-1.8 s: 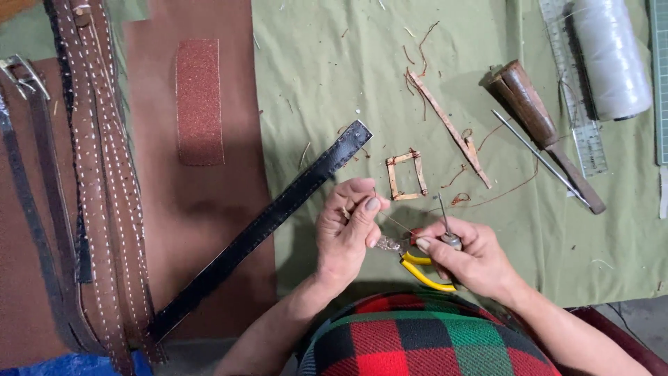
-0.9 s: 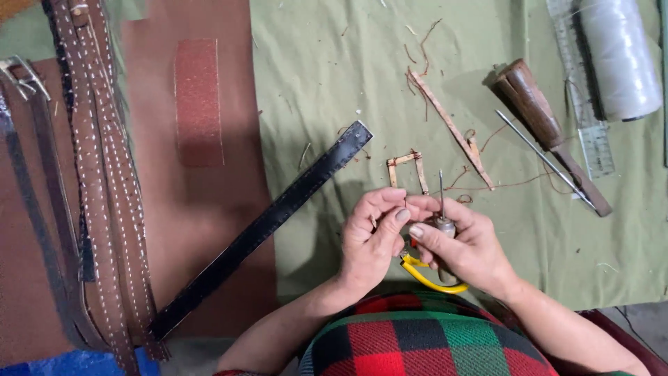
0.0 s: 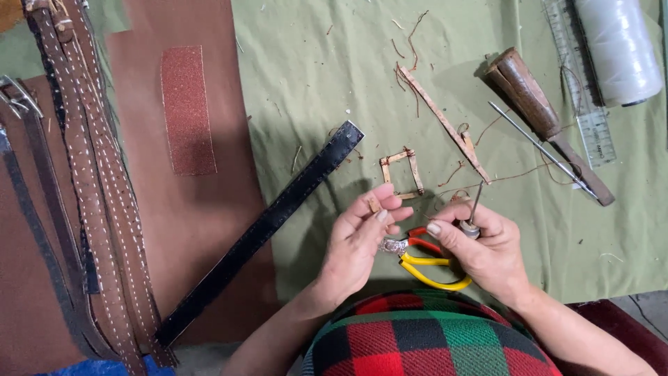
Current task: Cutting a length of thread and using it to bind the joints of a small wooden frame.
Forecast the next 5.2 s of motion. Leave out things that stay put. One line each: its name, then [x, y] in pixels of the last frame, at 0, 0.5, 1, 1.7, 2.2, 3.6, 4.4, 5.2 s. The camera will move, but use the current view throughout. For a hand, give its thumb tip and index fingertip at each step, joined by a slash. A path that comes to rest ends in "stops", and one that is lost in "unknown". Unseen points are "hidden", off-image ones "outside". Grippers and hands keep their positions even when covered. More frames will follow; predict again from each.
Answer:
awl with metal shaft: [469, 228] [459, 241] [458, 242] [457, 241] [467, 245] [431, 248] [453, 239] [452, 238]
short wooden strip: [376, 207] [390, 217] [394, 219] [396, 224] [379, 227] hidden hidden [407, 226]
left hand: [383, 215]/[387, 187] [397, 224]/[402, 193] [400, 227]/[405, 193] [401, 229]/[409, 197] [387, 229]/[395, 208] [394, 227]/[398, 219] [395, 225]/[409, 206] [407, 235]/[409, 226]
right hand: [430, 225]/[435, 220] [419, 243]/[422, 241] [417, 244]/[420, 241] [415, 245]/[419, 243] [430, 241]/[431, 241] [433, 249]/[414, 224] [419, 235]/[419, 231] [414, 238]/[416, 233]

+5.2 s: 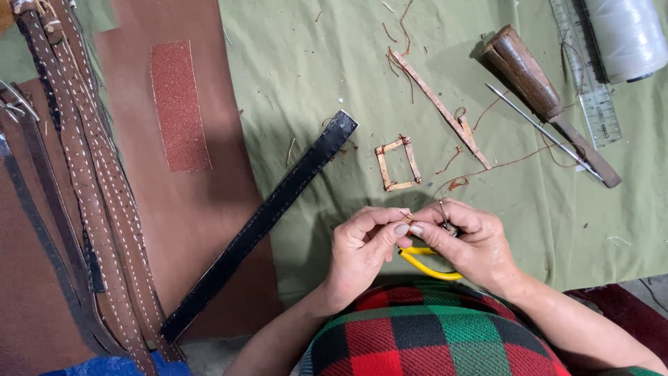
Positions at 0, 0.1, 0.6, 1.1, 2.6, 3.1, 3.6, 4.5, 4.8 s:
awl with metal shaft: [449, 227] [449, 227] [447, 229] [444, 232] [412, 236] stops
left hand: [403, 225]/[405, 215] [403, 225]/[406, 214] [411, 228]/[406, 212] [401, 220]/[406, 217] [387, 217]/[391, 215] stops
right hand: [410, 228]/[411, 223] [409, 229]/[412, 224] [412, 229]/[417, 227] [408, 229]/[413, 231] [421, 247]/[403, 215] [418, 245]/[403, 214] stops

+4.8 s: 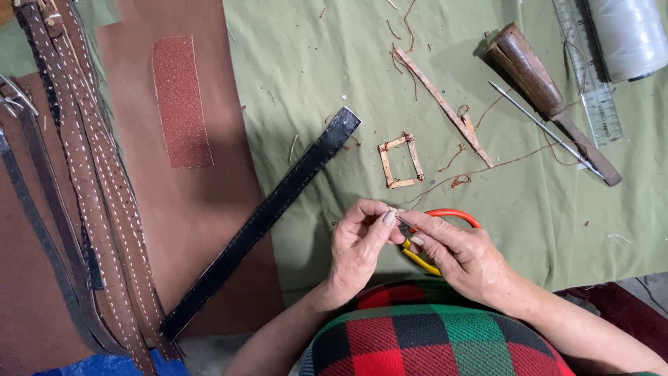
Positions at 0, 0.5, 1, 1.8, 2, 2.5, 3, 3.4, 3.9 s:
short wooden strip: [394, 212] [394, 213] [394, 212] [393, 216] [388, 225] [387, 225] [390, 222] stops

